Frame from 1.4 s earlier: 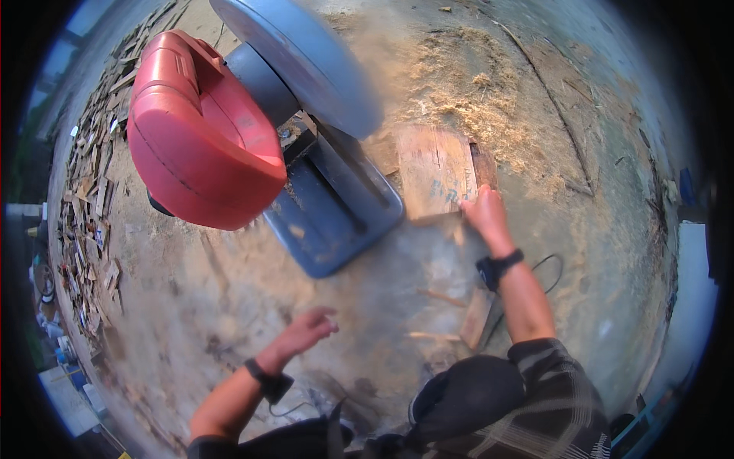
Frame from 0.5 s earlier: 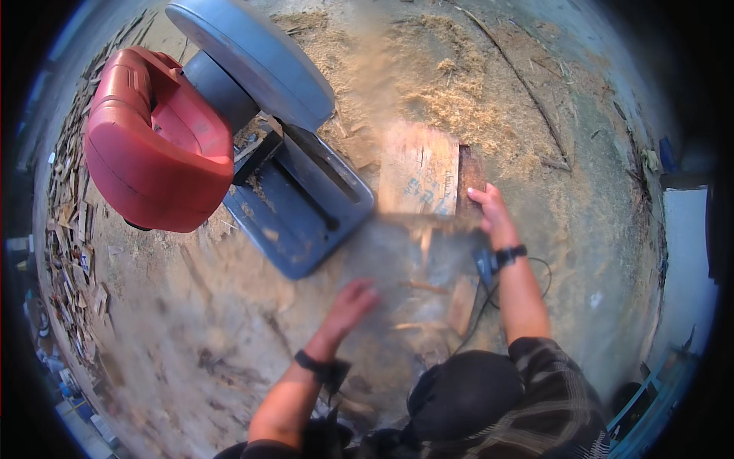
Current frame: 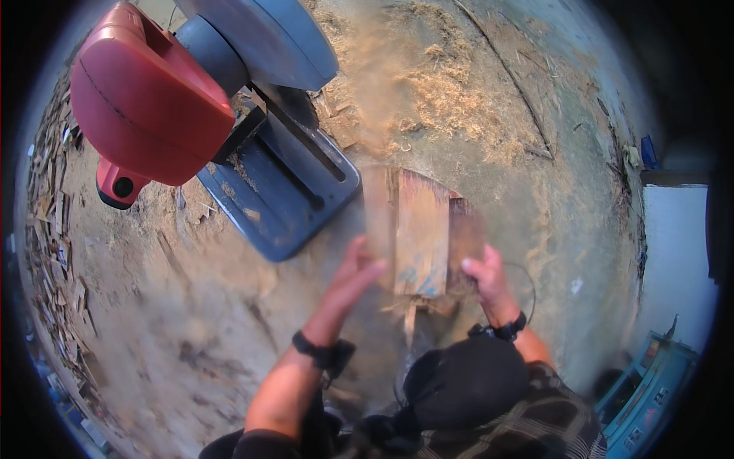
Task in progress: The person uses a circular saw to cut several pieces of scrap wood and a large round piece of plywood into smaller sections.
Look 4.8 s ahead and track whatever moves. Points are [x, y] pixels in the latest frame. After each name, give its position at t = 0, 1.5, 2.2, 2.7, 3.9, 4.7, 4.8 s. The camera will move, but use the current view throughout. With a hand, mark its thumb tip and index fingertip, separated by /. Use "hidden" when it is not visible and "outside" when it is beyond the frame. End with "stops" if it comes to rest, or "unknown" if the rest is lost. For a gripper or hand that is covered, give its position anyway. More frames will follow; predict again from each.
weathered brown plywood piece: [422, 233] [373, 252] [350, 263] [311, 296] [233, 343] [254, 335] [253, 330]
left hand: [379, 263]/[363, 240] [378, 283]/[351, 246] [312, 254]/[333, 257] [286, 288]/[307, 293] [218, 345]/[240, 335] [259, 381]/[237, 362] [260, 377]/[235, 355]
right hand: [466, 259]/[460, 237] [410, 278]/[401, 253] [377, 296]/[365, 267] [407, 296]/[389, 285] [270, 291]/[270, 266] [283, 329]/[268, 307] [287, 327]/[270, 303]

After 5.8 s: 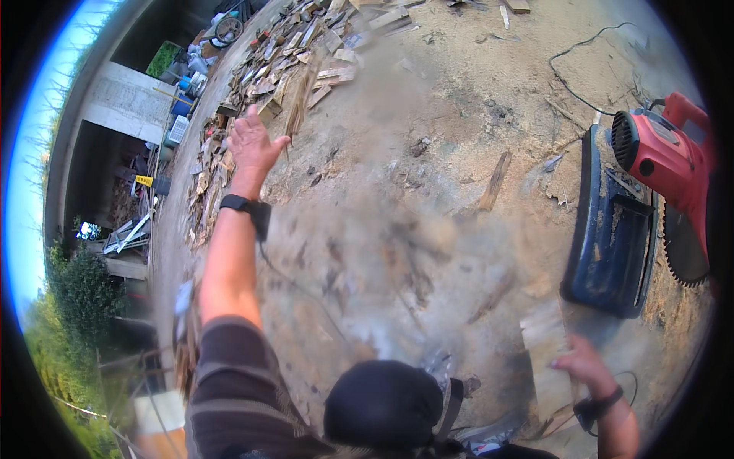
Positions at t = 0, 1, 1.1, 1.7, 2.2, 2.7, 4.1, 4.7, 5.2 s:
pale plywood piece: [548, 361] [495, 348] [473, 323] hidden hidden hidden hidden hidden hidden
thin wood splinter: [542, 399] [542, 399] [542, 399] [542, 399] [542, 399] [529, 408] hidden hidden hidden
left hand: [291, 145]/[267, 119] [480, 323]/[482, 318] [458, 290]/[458, 289] [314, 186]/[328, 193] [448, 229]/[448, 229] [585, 285]/[611, 267] [399, 215]/[401, 212] [286, 317]/[285, 319] [237, 375]/[245, 370]
right hand: [550, 363]/[549, 342] [527, 355]/[539, 322] [537, 348]/[550, 315] [555, 363]/[558, 341] [568, 398]/[577, 385] [524, 434]/[533, 428] [555, 446]/[570, 444] outside unknown

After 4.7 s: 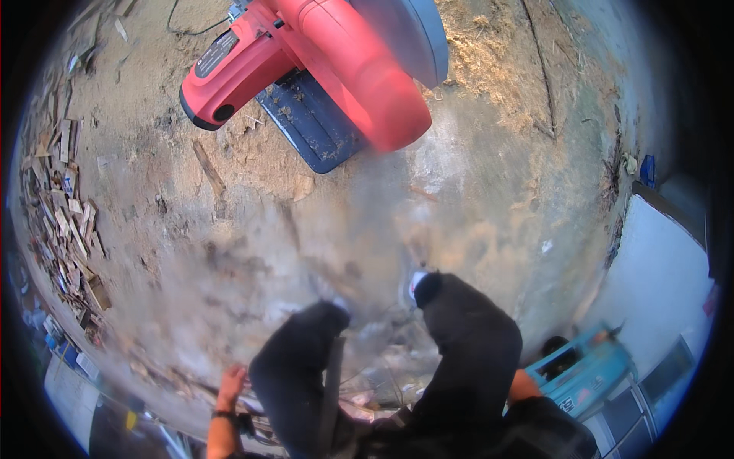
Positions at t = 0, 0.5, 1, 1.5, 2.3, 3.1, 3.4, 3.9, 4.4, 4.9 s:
thin wood splinter: hidden [533, 357] [515, 330] hidden hidden hidden hidden hidden hidden hidden
left hand: [243, 365]/[246, 364] [279, 412]/[278, 405] [274, 429]/[273, 420] outside/[282, 457] [428, 449]/[424, 443] [519, 402]/[516, 398] [527, 398]/[528, 391] [495, 432]/[493, 425] [468, 439]/[466, 433] outside
right hand: [481, 341]/[491, 328] [527, 360]/[528, 354] [503, 308]/[501, 302] outside [443, 383]/[418, 339] [482, 407]/[466, 392] [443, 401]/[431, 383] [332, 421]/[322, 403] [275, 423]/[270, 406] [227, 444]/[221, 428]

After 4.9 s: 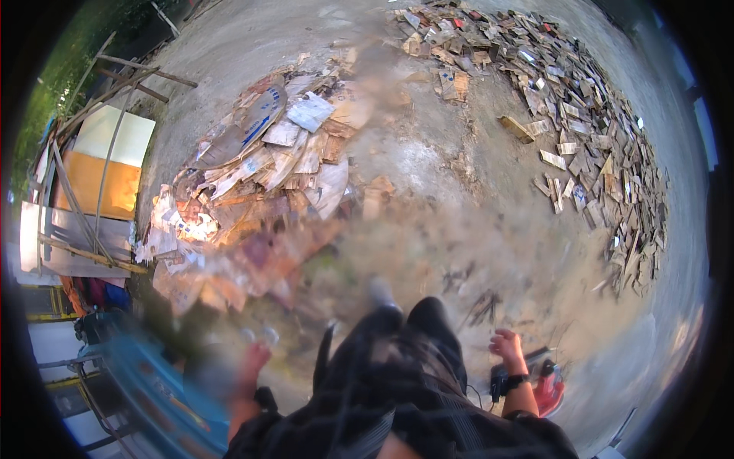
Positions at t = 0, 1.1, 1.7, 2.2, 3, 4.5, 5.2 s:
left hand: [268, 347]/[269, 344] [299, 255]/[299, 253] [303, 207]/[303, 206] [296, 128]/[297, 130] [308, 162]/[308, 158] [336, 80]/[334, 83] [352, 99]/[349, 100]
right hand: [494, 337]/[494, 330] [517, 240]/[515, 239] [525, 223]/[522, 223] [513, 181]/[510, 183] [524, 100]/[521, 102] [511, 79]/[509, 83] [524, 74]/[521, 75]

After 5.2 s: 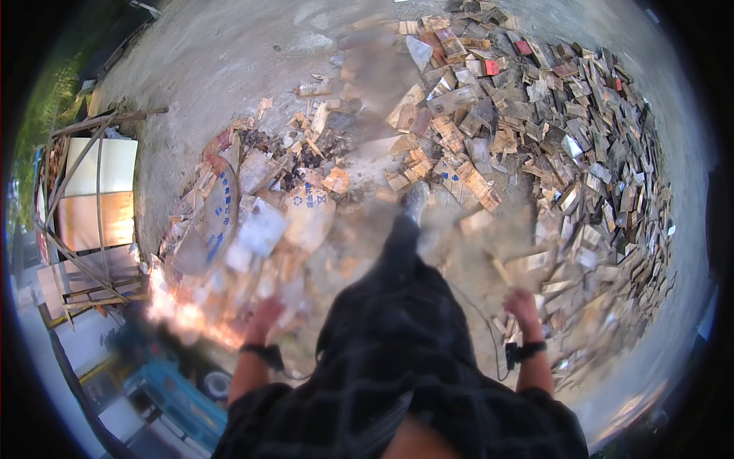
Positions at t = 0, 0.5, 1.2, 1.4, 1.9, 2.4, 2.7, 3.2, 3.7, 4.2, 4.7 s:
left hand: [279, 306]/[280, 298] [280, 239]/[282, 232] [331, 139]/[337, 136] [331, 137]/[336, 133] [395, 176]/[395, 170] [473, 211]/[472, 205] [504, 218]/[501, 209] [509, 218]/[506, 206] [522, 234]/[520, 226] [569, 241]/[565, 236] [580, 281]/[576, 276]
right hand: [507, 297]/[505, 289] [499, 315]/[500, 308] [447, 346]/[450, 341] [442, 342]/[444, 338] [445, 381]/[446, 376] [456, 404]/[457, 401] [439, 388]/[440, 385] [439, 392]/[441, 389] [435, 398]/[436, 394] [462, 398]/[463, 395] [446, 392]/[446, 390]

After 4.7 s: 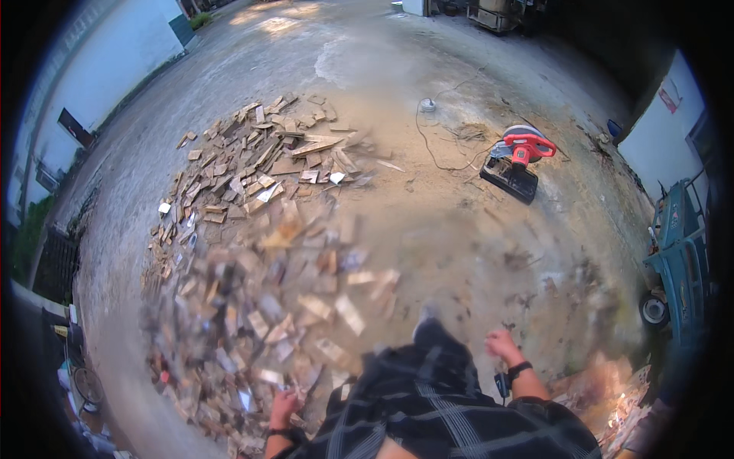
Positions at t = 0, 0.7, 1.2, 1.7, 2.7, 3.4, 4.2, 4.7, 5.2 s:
red chop saw: [517, 160] [517, 160] [517, 160] [517, 160] [517, 160] [517, 160] [521, 157] [525, 147] [548, 172]
left hand: [299, 391]/[300, 387] [375, 294]/[377, 287] [443, 209]/[446, 208] [491, 176]/[492, 177] [516, 242]/[511, 240] [537, 261]/[528, 264] [611, 299]/[607, 303] [598, 324]/[594, 327] [587, 332]/[582, 333]
right hand: [489, 342]/[488, 338] [489, 393]/[482, 391] [490, 355]/[486, 353] [521, 327]/[519, 325] [616, 276]/[613, 281] [575, 188]/[574, 188] [541, 157]/[539, 156] [539, 138]/[539, 138] [561, 159]/[560, 159]

